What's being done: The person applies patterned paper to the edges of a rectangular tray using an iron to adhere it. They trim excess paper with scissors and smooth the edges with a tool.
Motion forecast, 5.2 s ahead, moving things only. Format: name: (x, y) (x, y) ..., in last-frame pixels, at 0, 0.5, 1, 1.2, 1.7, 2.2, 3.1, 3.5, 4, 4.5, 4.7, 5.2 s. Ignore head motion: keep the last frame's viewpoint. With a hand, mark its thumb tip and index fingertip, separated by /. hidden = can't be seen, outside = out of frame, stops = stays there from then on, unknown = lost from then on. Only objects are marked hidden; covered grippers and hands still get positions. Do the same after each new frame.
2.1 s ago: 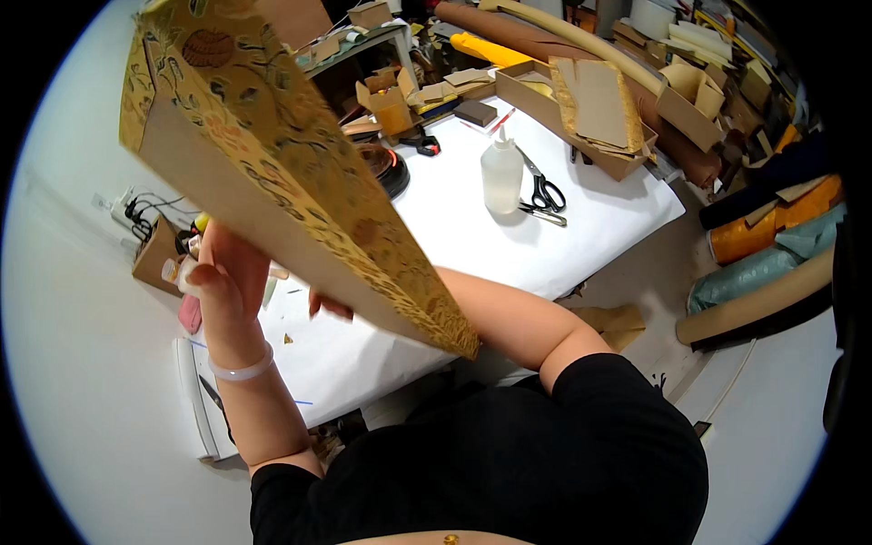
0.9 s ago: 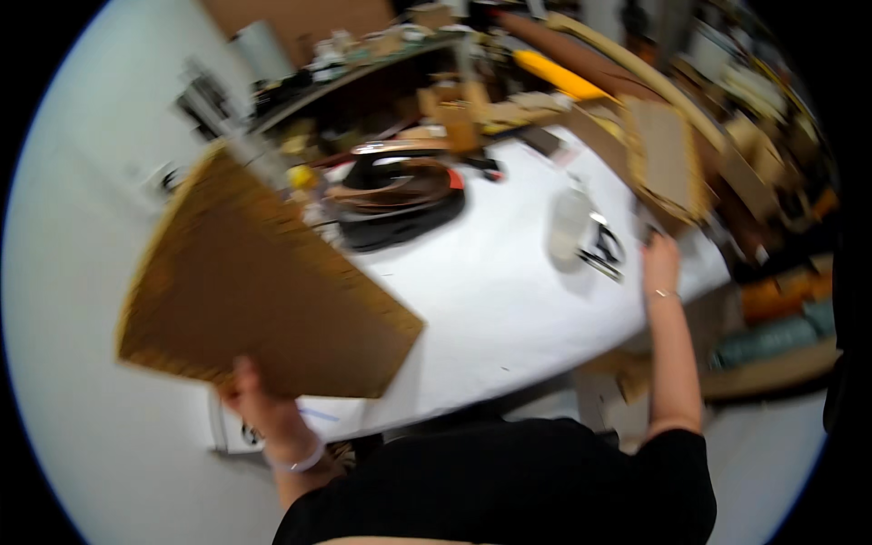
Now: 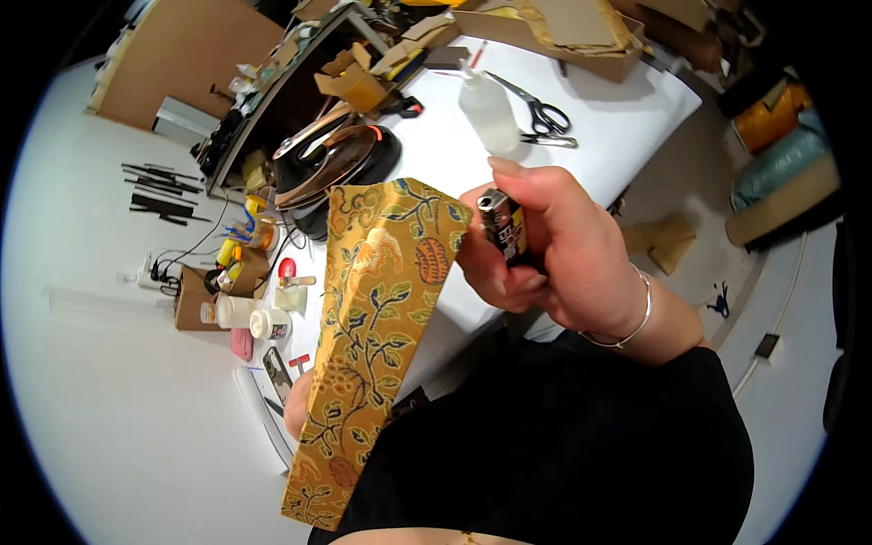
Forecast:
cardboard tray with gold patterned covering: (371, 334) (326, 321) (320, 324) (315, 323) (322, 326) (285, 349) (229, 361) (230, 358) (229, 354) (233, 350) (226, 342) (217, 334)
black and yellow lighter: (504, 226) (494, 235) (467, 244) (464, 248) (453, 171) (417, 234) (345, 324) (345, 315) (341, 303) (344, 304) (330, 294) (314, 287)
left hand: (344, 388)/(322, 369) (328, 402)/(303, 390) (340, 390)/(311, 374) (316, 387)/(310, 377) (339, 386)/(313, 368) (323, 395)/(262, 367) (280, 406)/(218, 390) (264, 391)/(218, 379) (237, 393)/(219, 389) (233, 381)/(217, 373) (231, 383)/(213, 382) (235, 377)/(186, 389)
right hand: (495, 157)/(503, 270) (506, 172)/(514, 285) (475, 185)/(496, 285) (481, 169)/(477, 277) (396, 194)/(366, 182) (324, 310)/(285, 238) (297, 394)/(261, 346) (294, 387)/(255, 340) (292, 381)/(257, 332) (295, 380)/(256, 334) (291, 362)/(251, 316) (277, 358)/(242, 313)

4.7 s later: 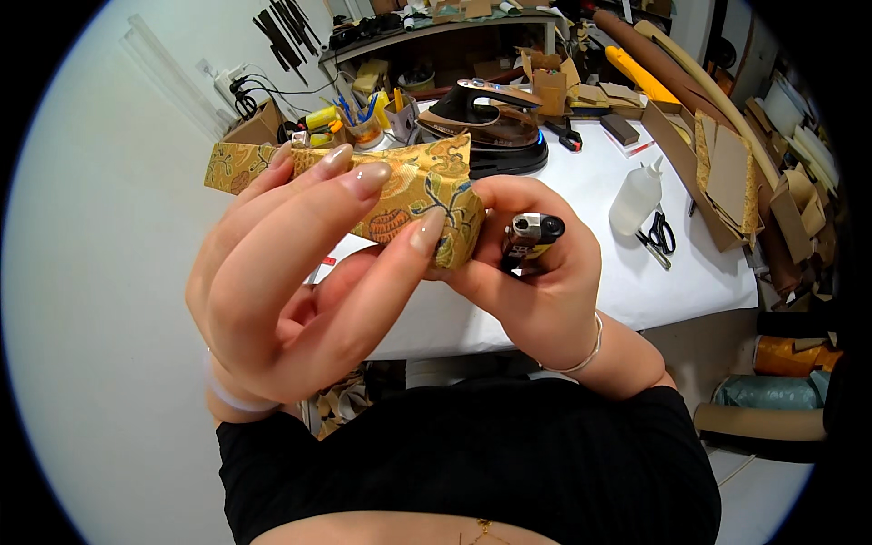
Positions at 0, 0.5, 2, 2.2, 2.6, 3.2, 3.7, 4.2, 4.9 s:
cardboard tray with gold patterned covering: (381, 191) (381, 176) (357, 176) (343, 252) (392, 324) (463, 273) (494, 256) (503, 246) (454, 285)
black and yellow lighter: (530, 238) (534, 224) (476, 243) (437, 364) (393, 438) (466, 363) (546, 275) (601, 276) (607, 273)
translucent plastic squeeze bottle: (636, 200) (636, 200) (636, 200) (636, 200) (636, 200) (636, 200) (636, 200) (636, 200) (649, 178)
left hand: (380, 237)/(410, 223) (393, 235)/(382, 201) (412, 254)/(342, 135) (371, 381)/(268, 299) (351, 405)/(317, 404) (416, 338)/(402, 335) (392, 316)/(384, 281) (439, 252)/(440, 238) (364, 296)/(363, 290)
right hand: (442, 265)/(457, 193) (439, 251)/(453, 184) (400, 264)/(417, 200) (400, 377)/(375, 319) (405, 416)/(384, 406) (469, 358)/(453, 346) (530, 283)/(535, 265) (595, 278)/(601, 253) (627, 185)/(673, 174)

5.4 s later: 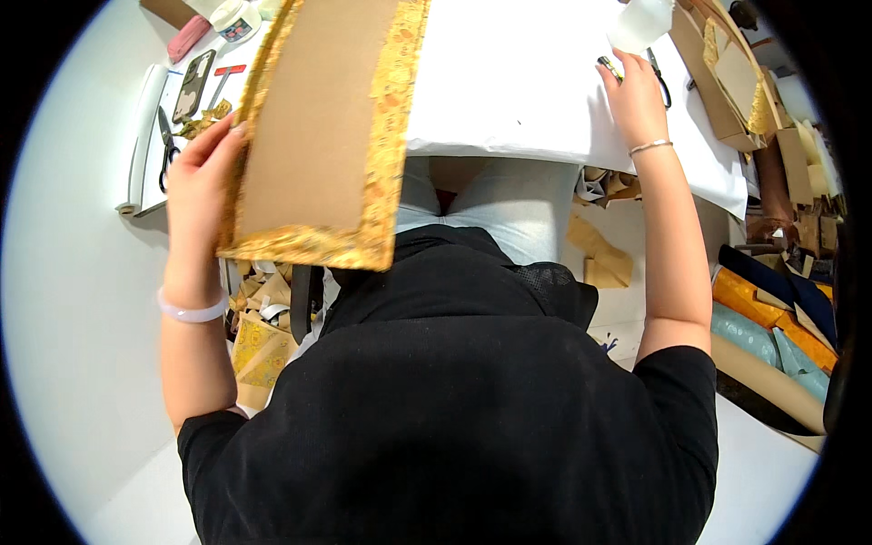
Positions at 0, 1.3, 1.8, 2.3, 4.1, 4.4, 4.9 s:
cardboard tray with gold patterned covering: (327, 109) (497, 105) (434, 105) (406, 90) (410, 71) (413, 72) (421, 65)
black and copper iron: outside outside outside outside (638, 107) (623, 109) (622, 107)
small triangular gold scrap: (284, 70) (284, 70) (195, 126) hidden hidden hidden hidden
left hand: (236, 131)/(237, 121) (286, 92)/(278, 72) (194, 122)/(193, 123) (193, 136)/(191, 131) (530, 61)/(522, 74) (524, 63)/(517, 75) (530, 58)/(519, 72)
right hand: (605, 62)/(619, 49) (623, 90)/(601, 78) (557, 63)/(533, 56) (517, 38)/(497, 37) (660, 95)/(677, 80) (646, 98)/(660, 81) (647, 99)/(661, 81)

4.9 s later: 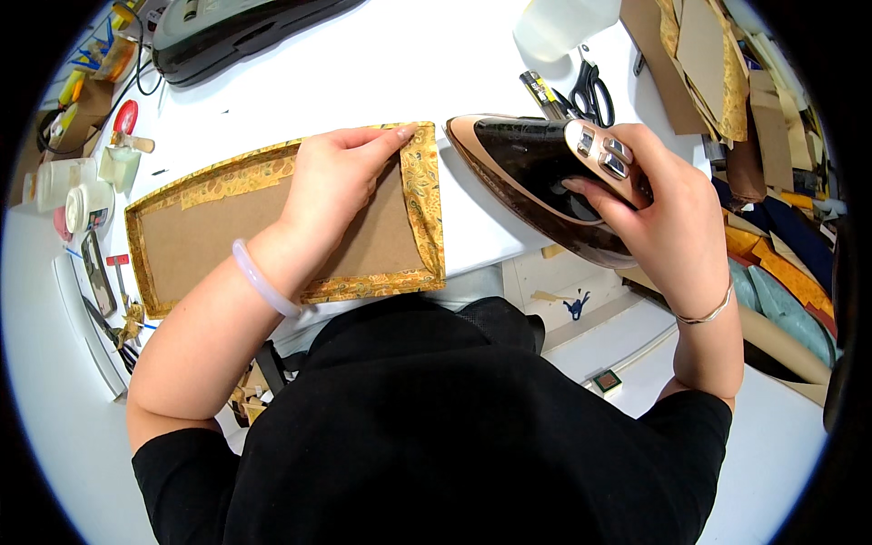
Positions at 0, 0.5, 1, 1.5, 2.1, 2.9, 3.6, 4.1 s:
black and copper iron: (548, 177) (542, 175) (523, 165) (524, 164) (520, 167) (507, 170) (521, 199) (501, 183)
left hand: (409, 134)/(402, 144) (408, 134)/(402, 144) (401, 130)/(397, 142) (407, 145)/(403, 159) (388, 143)/(390, 155) (403, 166)/(399, 180) (410, 181)/(403, 195) (415, 205)/(405, 220)
right hand: (582, 187)/(607, 150) (576, 184)/(602, 148) (566, 173)/(586, 133) (561, 165)/(587, 131) (556, 169)/(588, 134) (551, 175)/(576, 136) (556, 200)/(585, 166) (535, 177)/(568, 147)

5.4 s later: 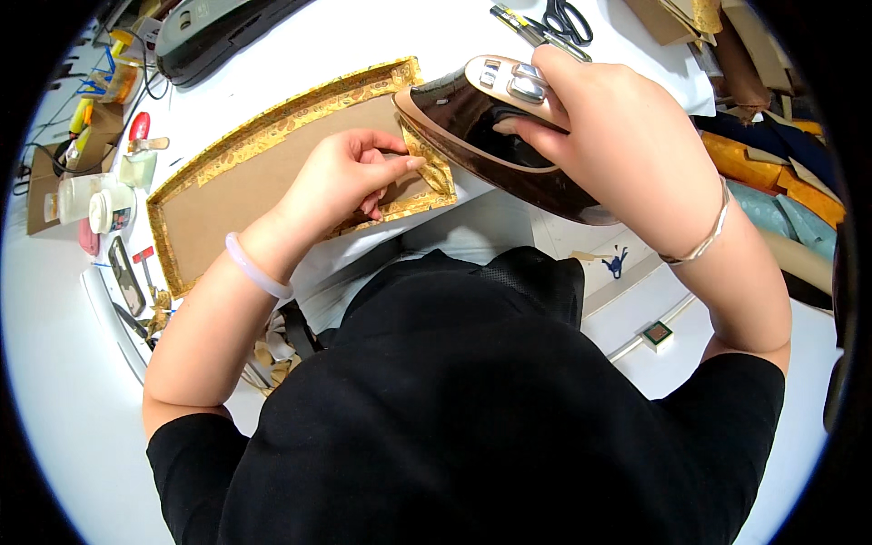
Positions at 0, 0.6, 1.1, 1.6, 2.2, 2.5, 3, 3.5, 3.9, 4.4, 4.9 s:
cardboard tray with gold patterned covering: (297, 170) (295, 170) (294, 176) (295, 181) (290, 184) (281, 192) (268, 197) (294, 190) (275, 198) (199, 168) (155, 240)
black and copper iron: (497, 134) (494, 130) (507, 161) (518, 156) (489, 86) (410, 16) outside outside hidden hidden hidden
left hand: (421, 159)/(408, 167) (426, 171)/(402, 185) (391, 177)/(373, 153) (310, 222)/(265, 156) (319, 226)/(268, 162) (323, 221)/(271, 161) (190, 284)/(155, 284) (185, 283)/(177, 283) (165, 293)/(163, 292) (42, 279)/(37, 247) (66, 306)/(40, 306)
right hand: (525, 122)/(557, 92) (520, 116)/(544, 84) (538, 156)/(568, 130) (535, 149)/(556, 110) (489, 60)/(500, 19) outside outside outside (239, 40)/(238, 16) (313, 72)/(313, 61) (320, 145)/(328, 114)

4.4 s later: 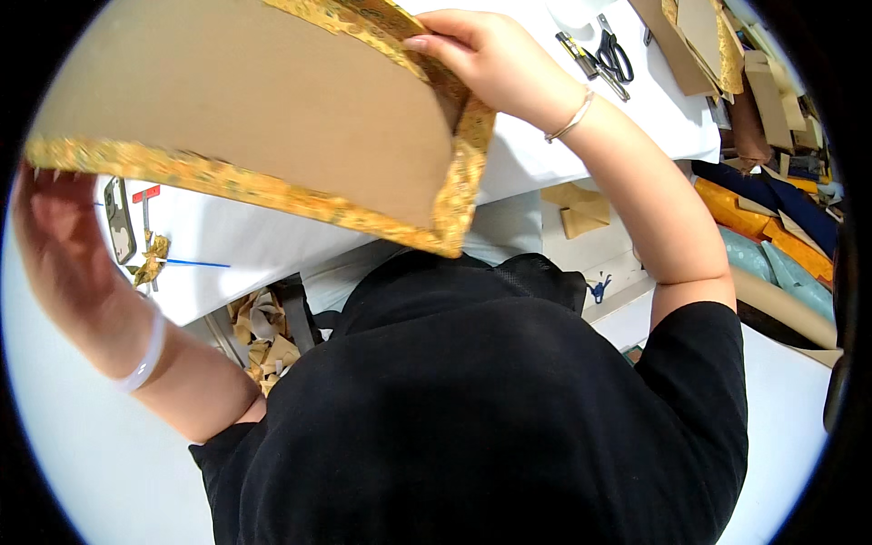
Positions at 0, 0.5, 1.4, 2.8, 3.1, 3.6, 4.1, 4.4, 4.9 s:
cardboard tray with gold patterned covering: (259, 102) (191, 166) (134, 173) (127, 160) (31, 241) (56, 234) (95, 239) stops
black and copper iron: hidden hidden outside outside outside outside (365, 173) (372, 162) (343, 157)
left hand: (40, 182)/(44, 144) (70, 203)/(35, 196) (66, 281)/(49, 272) (68, 284)/(61, 250) (36, 351)/(30, 340) (32, 294)/(30, 284) (46, 289)/(46, 284) (49, 292)/(44, 287) (60, 285)/(42, 293)
right hand: (408, 43)/(402, 34) (423, 107)/(405, 87) (370, 129)/(333, 133) (352, 51)/(353, 63) outside unknown

